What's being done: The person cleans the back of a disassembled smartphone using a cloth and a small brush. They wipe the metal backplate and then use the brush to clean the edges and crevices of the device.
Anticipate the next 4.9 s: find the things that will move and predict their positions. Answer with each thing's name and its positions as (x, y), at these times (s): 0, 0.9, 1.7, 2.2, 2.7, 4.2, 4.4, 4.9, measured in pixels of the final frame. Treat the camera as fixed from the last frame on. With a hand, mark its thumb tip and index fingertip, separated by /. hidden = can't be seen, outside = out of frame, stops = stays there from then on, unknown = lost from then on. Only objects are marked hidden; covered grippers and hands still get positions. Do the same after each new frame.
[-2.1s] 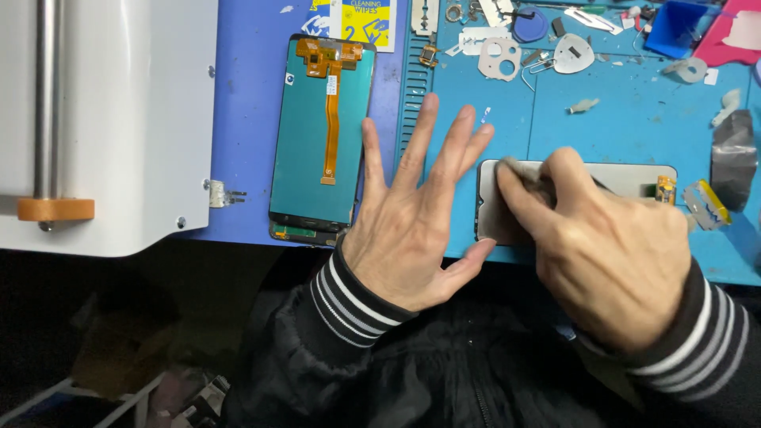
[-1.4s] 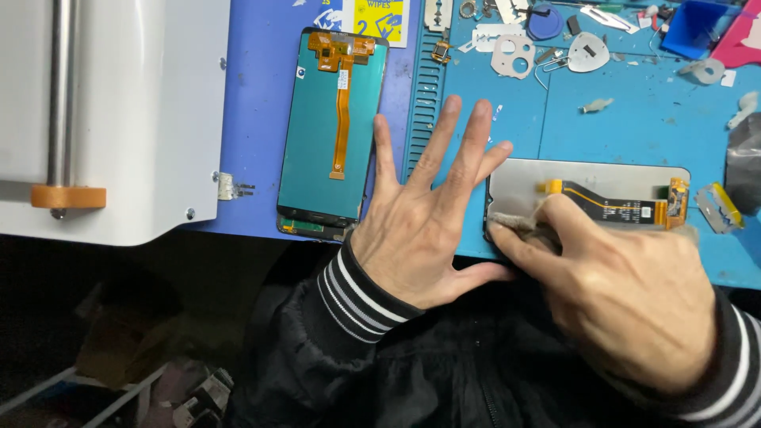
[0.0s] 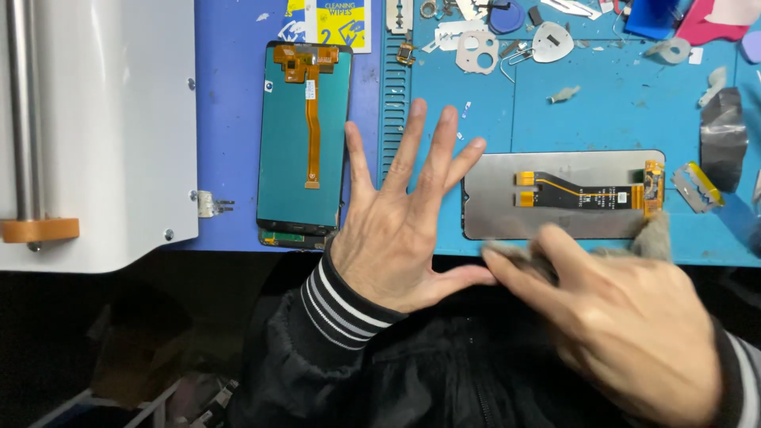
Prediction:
grey cleaning cloth: (529, 257) (689, 292) (623, 322) (612, 285) (749, 337) (619, 175) (586, 236) (647, 256)
left hand: (504, 284)/(477, 140) (542, 278)/(550, 188) (630, 334)/(613, 311) (609, 255)/(581, 221) (581, 228)/(577, 189) (562, 241)/(577, 133) (566, 243)/(574, 125) (568, 204)/(590, 151)
right hand: (546, 307)/(491, 253) (642, 295)/(668, 277) (641, 310)/(634, 302) (675, 295)/(647, 301) outside (638, 209)/(608, 166) (627, 295)/(577, 244) (640, 280)/(600, 241)

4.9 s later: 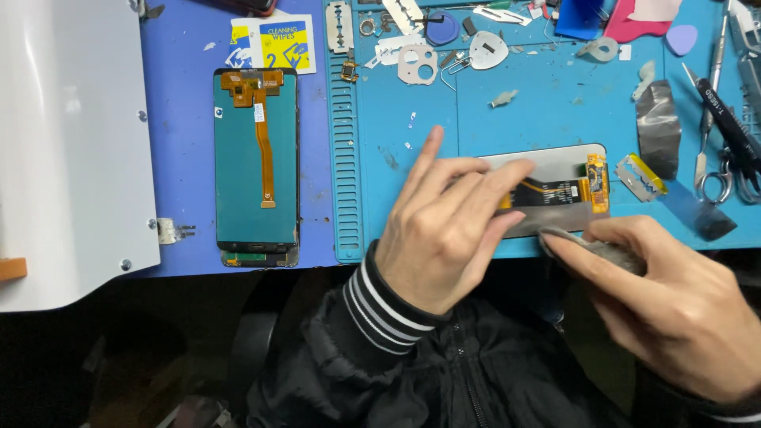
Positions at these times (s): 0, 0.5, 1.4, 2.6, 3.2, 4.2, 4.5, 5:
grey cleaning cloth: (601, 252) (556, 175) (579, 298) (536, 194) (516, 186) (488, 200) (499, 204) (491, 201)
silver-backed phone display with flex cable: (517, 193) (515, 196) (512, 200) (502, 195) stops
left hand: (517, 209)/(526, 158) (524, 188)/(545, 120) (505, 228)/(489, 144) (501, 248)/(475, 137) (503, 250)/(466, 129) (500, 253)/(453, 118) (503, 254)/(455, 117) (504, 246)/(451, 118)
right hand: (598, 276)/(555, 241) (568, 208)/(545, 160) (572, 336)/(531, 279) (580, 226)/(516, 192) (546, 208)/(493, 177) (529, 230)/(469, 199) (531, 232)/(473, 198) (528, 232)/(467, 194)

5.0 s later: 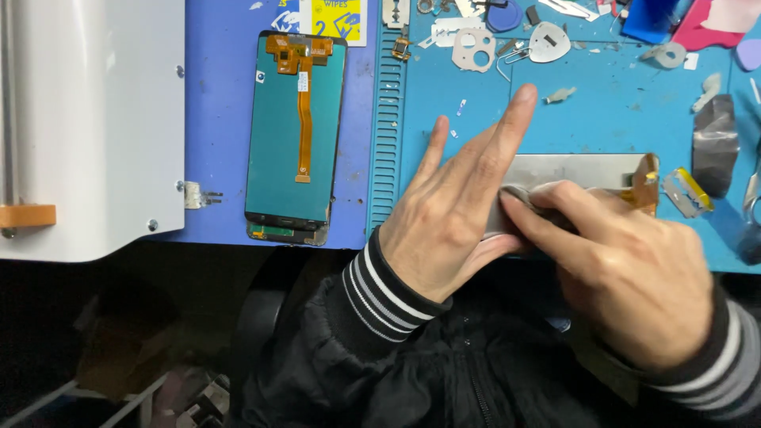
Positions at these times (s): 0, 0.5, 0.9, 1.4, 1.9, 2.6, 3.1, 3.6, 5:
grey cleaning cloth: (533, 204) (535, 205) (541, 214) (547, 214) (532, 204) (549, 219) (524, 242) (527, 235) (603, 222)
left hand: (541, 252)/(521, 113) (539, 257)/(522, 116) (530, 262)/(518, 115) (532, 262)/(520, 117) (541, 261)/(523, 116) (538, 266)/(523, 123) (541, 263)/(533, 128) (525, 270)/(530, 127) (539, 297)/(523, 125)
right hand: (567, 240)/(509, 194) (565, 236)/(512, 200) (580, 256)/(517, 206) (582, 248)/(516, 205) (573, 253)/(514, 196) (577, 265)/(521, 215) (542, 275)/(483, 239) (550, 264)/(493, 228) (621, 264)/(570, 208)

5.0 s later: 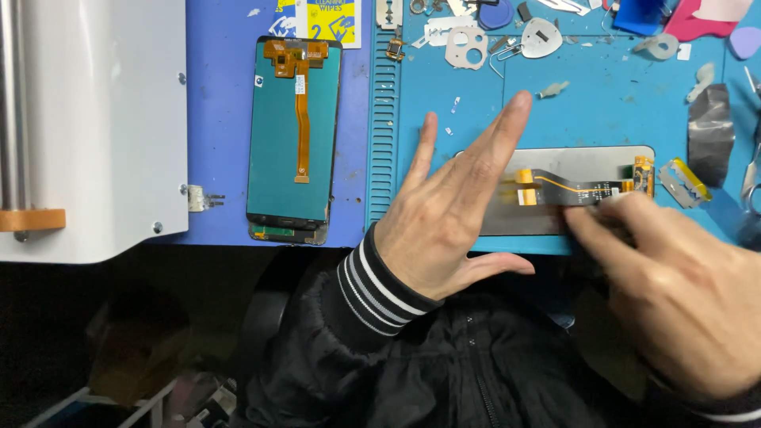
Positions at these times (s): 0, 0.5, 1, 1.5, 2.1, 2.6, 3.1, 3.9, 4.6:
grey cleaning cloth: (601, 216) (549, 186) (558, 165) (551, 162) (542, 176) (542, 160) (516, 160) (481, 164) (483, 228)
left hand: (539, 293)/(514, 120) (535, 272)/(510, 123) (539, 273)/(511, 125) (536, 272)/(514, 126) (522, 244)/(509, 127) (521, 242)/(509, 125) (518, 250)/(507, 124) (504, 264)/(450, 128) (507, 257)/(462, 123)
right hand: (620, 258)/(567, 204) (583, 214)/(558, 178) (588, 181)/(571, 155) (574, 168)/(554, 148) (572, 194)/(548, 166) (559, 169)/(546, 145) (540, 166)/(522, 149) (506, 170)/(484, 150) (502, 262)/(473, 224)

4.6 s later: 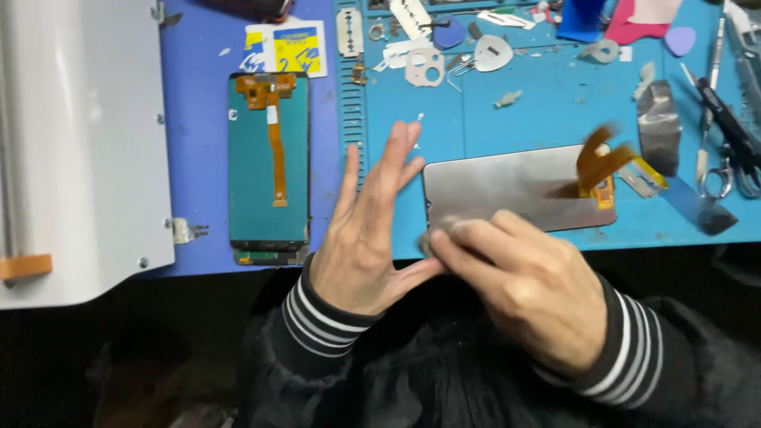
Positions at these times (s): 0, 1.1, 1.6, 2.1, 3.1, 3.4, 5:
grey cleaning cloth: (438, 238) (651, 281) hidden hidden outside stops
silver-backed phone display with flex cable: (520, 191) (520, 191) (520, 191) (520, 191) (505, 199) (512, 200) (512, 200)
razor blade with yellow tape: (643, 177) (643, 177) (643, 177) (643, 177) (648, 168) (633, 162) (558, 119)
thin metal spatula tool: (710, 101) (710, 101) (710, 101) (710, 101) (710, 101) (710, 101) (737, 20)
left hand: (466, 263)/(403, 144) (721, 271)/(689, 277) unknown
right hand: (461, 269)/(433, 235) (670, 308)/(649, 265) (684, 282)/(707, 258) unknown

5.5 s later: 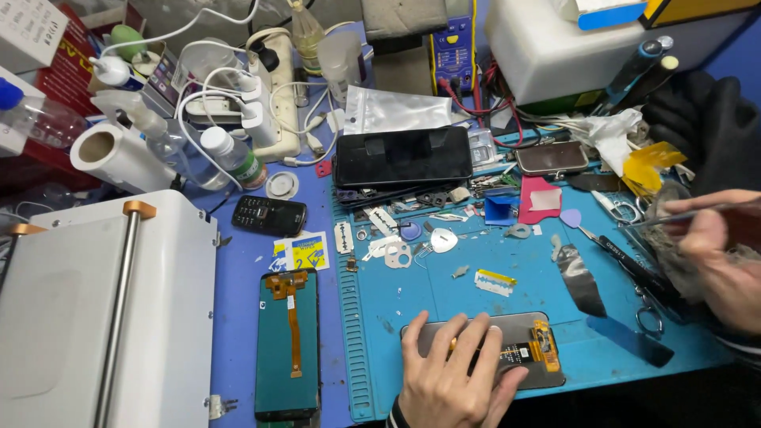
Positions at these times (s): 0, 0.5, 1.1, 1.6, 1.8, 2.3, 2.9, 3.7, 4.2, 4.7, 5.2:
silver-backed phone display with flex cable: (483, 354) (483, 354) (469, 378) (466, 369) stops
thin metal spatula tool: (696, 214) (656, 262) (656, 352) (646, 362) (646, 353) (619, 334) (597, 324) (618, 362) (634, 368) (632, 325) (652, 329)
left hand: (526, 368)/(496, 335) (517, 371)/(487, 326) (525, 358)/(522, 342) (521, 355)/(518, 341) (520, 356)/(518, 340) (519, 360)/(517, 342) (514, 362)/(516, 341) (518, 361)/(516, 343) (523, 357)/(521, 342) (520, 359)/(520, 343) (521, 353)/(518, 340)
right hand: (690, 216)/(674, 206) (643, 280)/(631, 284) (593, 334)/(585, 337) (572, 332)/(577, 345) (567, 328)/(565, 340) (554, 331)/(560, 330) (538, 335)/(543, 326) (663, 409)/(613, 360) (680, 404)/(631, 361) (562, 319)/(572, 333) (583, 324)/(582, 336)

